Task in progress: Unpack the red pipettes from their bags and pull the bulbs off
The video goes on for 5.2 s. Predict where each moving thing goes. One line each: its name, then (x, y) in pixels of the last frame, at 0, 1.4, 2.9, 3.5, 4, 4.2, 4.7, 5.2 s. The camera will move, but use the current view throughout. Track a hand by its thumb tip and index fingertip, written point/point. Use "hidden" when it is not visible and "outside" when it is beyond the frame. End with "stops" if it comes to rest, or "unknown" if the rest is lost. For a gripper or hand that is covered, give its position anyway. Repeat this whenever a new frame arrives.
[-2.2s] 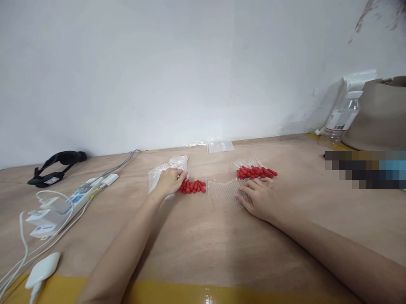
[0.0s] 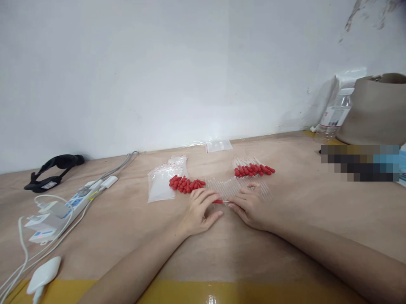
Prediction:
red pipette bulb: (217, 202) (170, 169) hidden hidden hidden hidden hidden hidden
clear pipette tube: (228, 202) (247, 186) hidden hidden hidden hidden hidden hidden
red pipette bulb: hidden hidden (213, 199) (219, 206) (202, 199) (168, 175) (169, 173) hidden
clear pipette tube: hidden hidden (230, 199) (228, 207) (244, 196) (250, 184) (246, 189) hidden
left hand: (221, 211)/(222, 199) (177, 168)/(174, 171) (209, 202)/(210, 197) (222, 209)/(221, 208) (206, 199)/(208, 201) (172, 172)/(175, 170) (172, 171)/(171, 171) (190, 166)/(190, 166)
right hand: (232, 204)/(228, 205) (251, 186)/(247, 183) (235, 202)/(231, 189) (232, 208)/(233, 213) (248, 197)/(243, 197) (255, 182)/(249, 178) (243, 188)/(242, 186) (244, 185)/(243, 184)

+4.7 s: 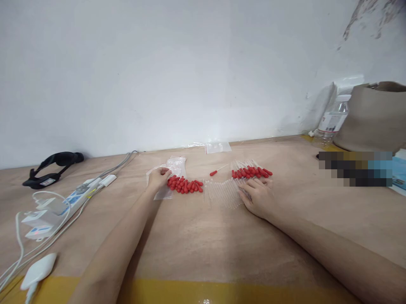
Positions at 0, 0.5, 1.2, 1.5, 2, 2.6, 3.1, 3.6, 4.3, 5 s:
red pipette bulb: (213, 173) (213, 173) (211, 187) (216, 203) (218, 210) (201, 196) (172, 172) hidden hidden hidden
clear pipette tube: (223, 169) (223, 169) (227, 182) (229, 204) (228, 211) (241, 194) (246, 187) hidden hidden hidden
left hand: (171, 171)/(170, 171) (189, 167)/(188, 167) (212, 189)/(211, 188) (216, 207)/(216, 204) (219, 212)/(218, 212) (202, 196)/(204, 200) (172, 172)/(171, 170) (205, 204)/(204, 190) (230, 180)/(226, 177) (228, 165)/(224, 169)
right hand: (241, 190)/(239, 188) (242, 187)/(241, 187) (242, 191)/(240, 178) (230, 208)/(226, 205) (230, 212)/(231, 214) (246, 197)/(239, 193) (246, 184)/(242, 183) (238, 192)/(238, 185) (253, 181)/(254, 187) (253, 182)/(254, 188)

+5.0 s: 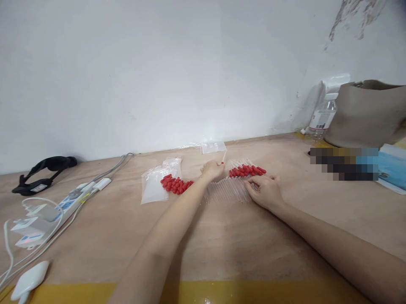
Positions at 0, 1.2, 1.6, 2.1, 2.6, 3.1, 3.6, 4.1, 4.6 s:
red pipette bulb: (222, 163) (215, 210) (216, 213) (162, 171) (167, 167) hidden hidden hidden hidden
clear pipette tube: (225, 155) (223, 210) (223, 213) (247, 178) (250, 186) hidden hidden hidden hidden
red pipette bulb: hidden hidden hidden hidden hidden hidden hidden (207, 173) (203, 200)
clear pipette tube: hidden hidden hidden hidden hidden hidden hidden (210, 160) (215, 200)
left hand: (223, 165)/(220, 169) (219, 212)/(212, 214) (218, 215)/(212, 217) (170, 169)/(170, 177) (172, 165)/(168, 169) (223, 171)/(218, 174) unknown
right hand: (248, 181)/(249, 186) (226, 210)/(226, 212) (233, 213)/(226, 211) (251, 180)/(247, 180) (253, 186)/(247, 182) (253, 193)/(256, 186) (249, 199)/(245, 188) (248, 190)/(246, 181) (216, 200)/(215, 201)

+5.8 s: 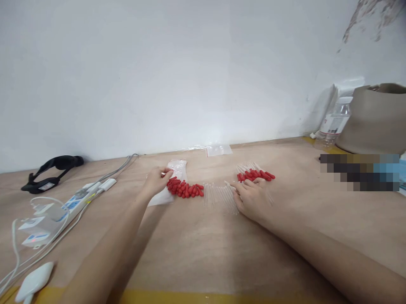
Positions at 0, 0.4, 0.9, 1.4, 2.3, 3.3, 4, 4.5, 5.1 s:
red pipette bulb: hidden hidden hidden (242, 175) (213, 199) (227, 217) (175, 178) (166, 179) hidden
clear pipette tube: hidden hidden hidden hidden (228, 189) (236, 218) (255, 190) hidden hidden
left hand: (173, 171)/(173, 174) (177, 173)/(173, 176) (199, 171)/(198, 172) (250, 179)/(238, 179) (211, 203)/(210, 203) (229, 220)/(226, 219) (176, 178)/(179, 177) (168, 180)/(169, 178) (170, 175)/(171, 177)
right hand: (237, 190)/(232, 189) (227, 198)/(232, 199) (247, 182)/(249, 187) (269, 180)/(267, 183) (278, 171)/(272, 177) (240, 219)/(240, 221) (257, 192)/(251, 186) (283, 188)/(285, 181) (242, 187)/(240, 180)

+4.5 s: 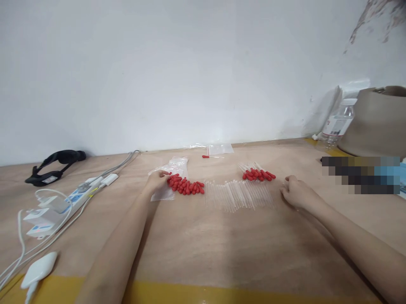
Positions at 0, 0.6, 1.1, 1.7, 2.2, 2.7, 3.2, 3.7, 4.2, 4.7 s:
red pipette bulb: (206, 157) (206, 157) (206, 157) (208, 156) (233, 189) (241, 212) (237, 223) (279, 182) (274, 183) hidden
clear pipette tube: (214, 157) (214, 157) (214, 157) (217, 159) (222, 179) (228, 210) (228, 222) (206, 189) (210, 190) hidden
left hand: (169, 177)/(169, 175) (171, 172)/(172, 174) (204, 162)/(206, 161) (216, 158)/(214, 154) (226, 182)/(224, 179) (220, 210)/(222, 205) (225, 223)/(225, 224) (203, 194)/(210, 187) (214, 195)/(214, 193) (217, 200)/(214, 191)
right hand: (283, 188)/(285, 181) (243, 185)/(240, 178) (250, 186)/(246, 180) (256, 193)/(252, 191) (245, 197)/(244, 191) (237, 210)/(236, 212) (237, 221)/(238, 221) (271, 182)/(268, 180) (272, 186)/(274, 186) (264, 174)/(266, 176)

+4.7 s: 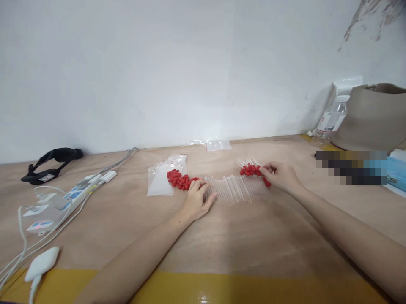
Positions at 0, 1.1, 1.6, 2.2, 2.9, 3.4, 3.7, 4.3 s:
red pipette bulb: (261, 170) (229, 200) (229, 207) (237, 200) (286, 173) (272, 179) stops
clear pipette tube: hidden (220, 198) (221, 206) (222, 201) (210, 186) hidden hidden hidden
left hand: (215, 194)/(213, 186) (216, 197)/(222, 194) (218, 208)/(218, 206) (212, 203)/(214, 201) (211, 190)/(215, 191) (220, 203)/(221, 189) (216, 201)/(217, 189) (214, 197)/(216, 187)
right hand: (261, 169)/(262, 171) (235, 201)/(235, 201) (229, 208)/(228, 207) (243, 199)/(237, 197) (274, 174)/(280, 177) unknown

